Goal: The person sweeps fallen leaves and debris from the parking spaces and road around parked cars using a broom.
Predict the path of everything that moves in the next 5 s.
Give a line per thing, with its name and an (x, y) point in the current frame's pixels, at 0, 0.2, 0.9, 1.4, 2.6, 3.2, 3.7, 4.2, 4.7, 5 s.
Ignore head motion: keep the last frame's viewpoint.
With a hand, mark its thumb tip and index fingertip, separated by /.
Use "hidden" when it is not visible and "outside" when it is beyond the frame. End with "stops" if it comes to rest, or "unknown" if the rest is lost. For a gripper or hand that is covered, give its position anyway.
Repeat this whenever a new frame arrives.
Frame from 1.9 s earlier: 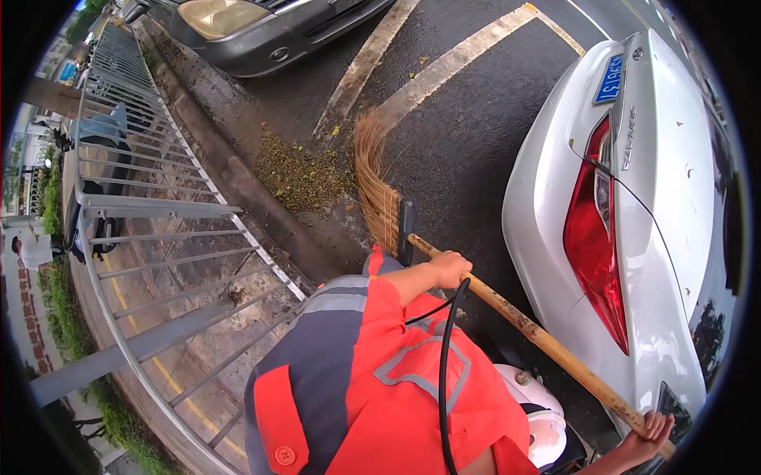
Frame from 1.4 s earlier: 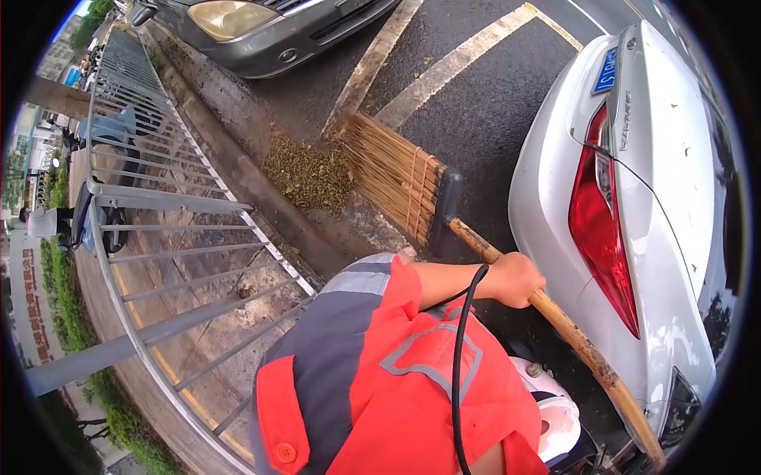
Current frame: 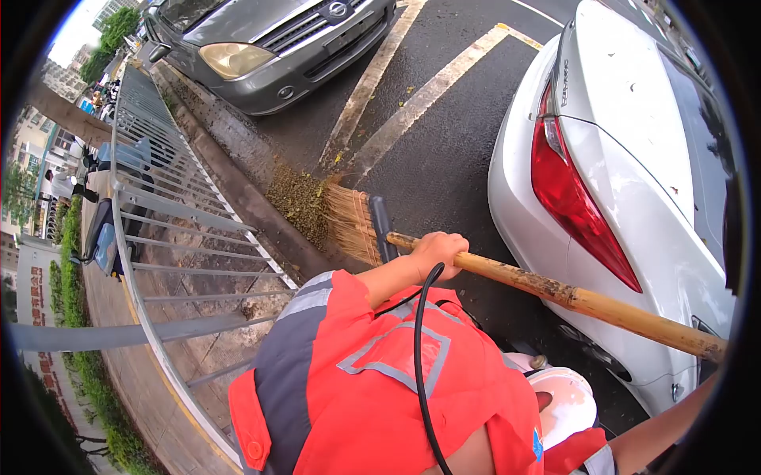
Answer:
straw broom with bamboo handle: (458, 258) (482, 274) (428, 180) (378, 126) (319, 22) (267, 35) (293, 11) outside outside outside
left hand: (460, 266)/(459, 256) (491, 277)/(492, 267) (435, 199)/(439, 195) (411, 136)/(406, 129) (340, 37)/(338, 34) (288, 56)/(286, 55) (311, 14)/(309, 13) (385, 29)/(384, 30) (427, 20)/(424, 22) outside

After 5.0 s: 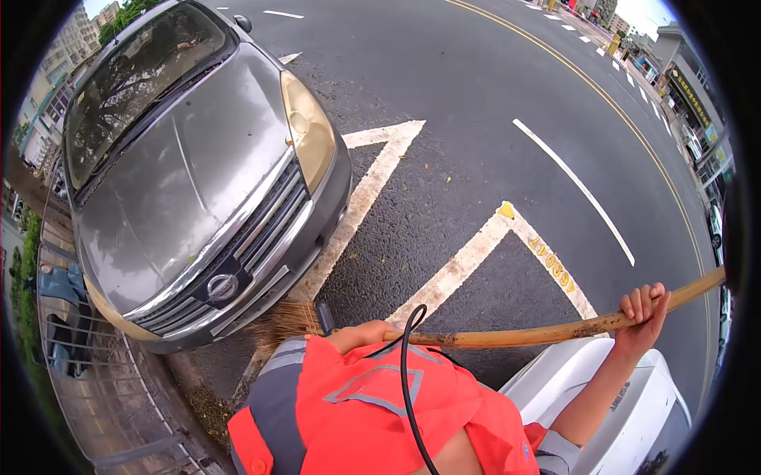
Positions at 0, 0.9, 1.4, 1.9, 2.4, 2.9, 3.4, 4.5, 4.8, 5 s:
straw broom with bamboo handle: (410, 338) (472, 150) (477, 64) (471, 32) (467, 26) (435, 1) (428, 4) (378, 0) (375, 4) (366, 4)
left hand: (393, 347)/(392, 342) (442, 198)/(438, 198) (482, 89)/(478, 87) (476, 46)/(476, 44) (469, 36)/(469, 35) (436, 14)/(436, 13) (433, 5)/(433, 4) (390, 2)/(391, 2) (386, 1)/(386, 0) (374, 5)/(374, 4)
right hand: (667, 296)/(654, 299) (539, 83)/(540, 90) (545, 13)/(547, 18) (550, 10)/(547, 13) outside outside outside outside outside outside

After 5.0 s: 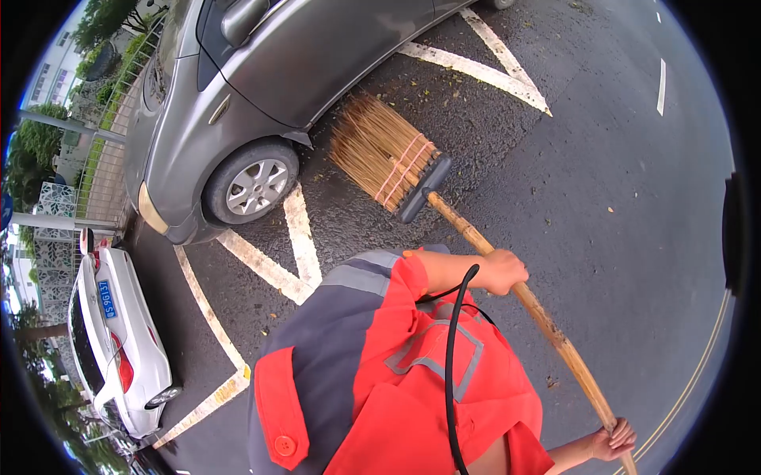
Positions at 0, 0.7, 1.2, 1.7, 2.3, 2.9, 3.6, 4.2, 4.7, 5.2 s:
straw broom with bamboo handle: (491, 255) (448, 146) (465, 211) (443, 146) (471, 155) (465, 106) (507, 48) (512, 61) (528, 13) (556, 16)
left hand: (504, 285)/(510, 282) (448, 174)/(453, 175) (474, 240)/(479, 238) (420, 166)/(423, 165) (466, 186)/(468, 187) (448, 138)/(453, 137) (500, 71)/(504, 72) (499, 83)/(502, 87) (512, 34)/(514, 36) (552, 31)/(554, 32)
right hand: (632, 447)/(621, 447) (600, 270)/(591, 278) (591, 452)/(585, 445) (567, 218)/(562, 224) (513, 382)/(501, 381) (612, 186)/(604, 193) (542, 118)/(539, 128) (640, 141)/(632, 133) (596, 30)/(592, 35) (615, 53)/(609, 56)

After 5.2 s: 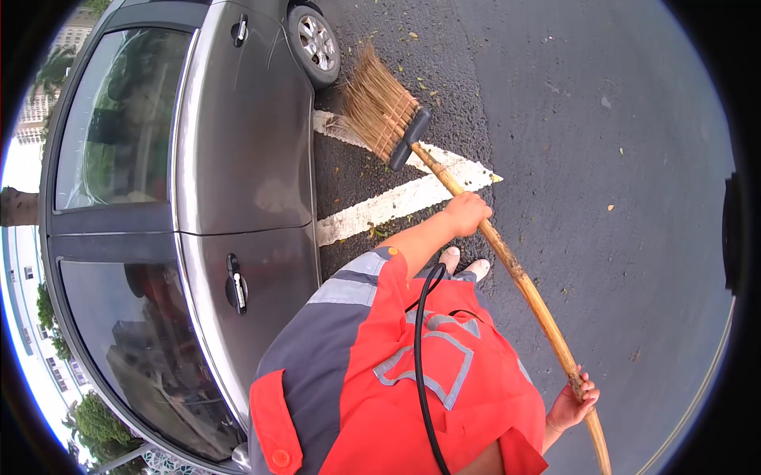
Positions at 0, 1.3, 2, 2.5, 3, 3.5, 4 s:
straw broom with bamboo handle: (470, 208) (437, 118) (481, 205) (505, 283) (544, 223) (536, 363) (547, 379)
left hand: (473, 222)/(478, 220) (448, 147)/(451, 145) (493, 218)/(496, 213) (508, 271)/(506, 269) (550, 217)/(552, 218) (556, 356)/(558, 354) (547, 350)/(549, 349)
right hand: (594, 400)/(585, 399) (615, 304)/(604, 309) (684, 342)/(676, 345) (687, 368)/(677, 373) (633, 454)/(631, 445) unknown

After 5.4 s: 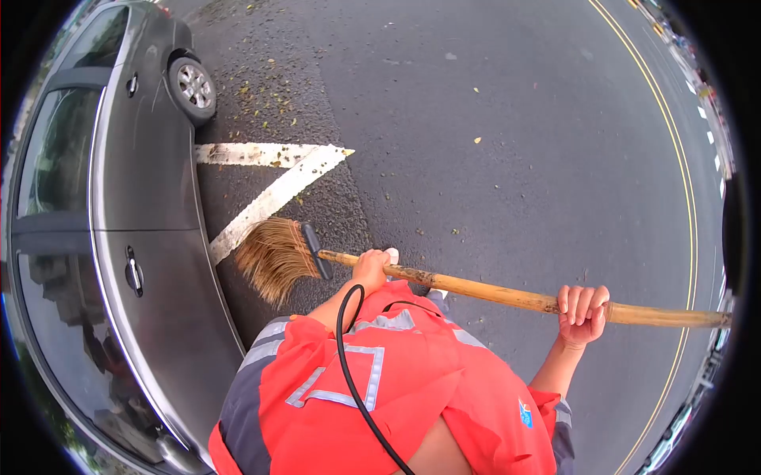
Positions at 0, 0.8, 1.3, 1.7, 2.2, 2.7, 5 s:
straw broom with bamboo handle: (392, 270) (378, 426) (375, 416) (372, 408) (369, 398) (408, 448) hidden
left hand: (384, 268)/(386, 266) (375, 416)/(379, 418) unknown
right hand: (603, 309)/(593, 315) outside unknown

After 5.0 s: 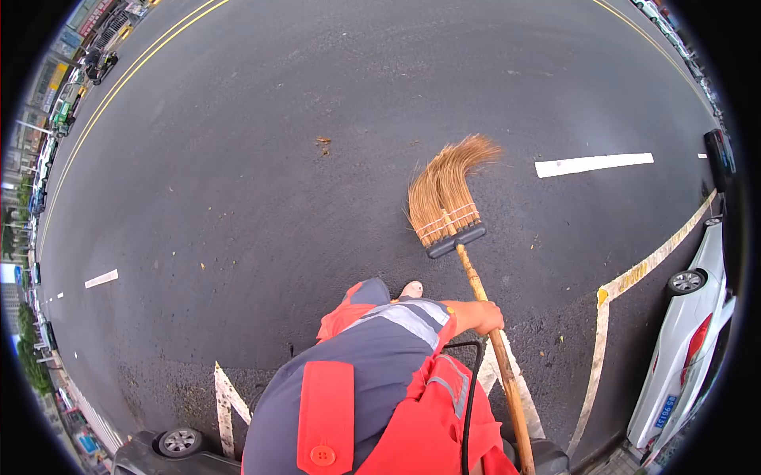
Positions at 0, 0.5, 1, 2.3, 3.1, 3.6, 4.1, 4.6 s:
straw broom with bamboo handle: hidden (325, 235) (188, 260) (245, 126) (132, 227) (174, 261) (236, 303) (141, 316)

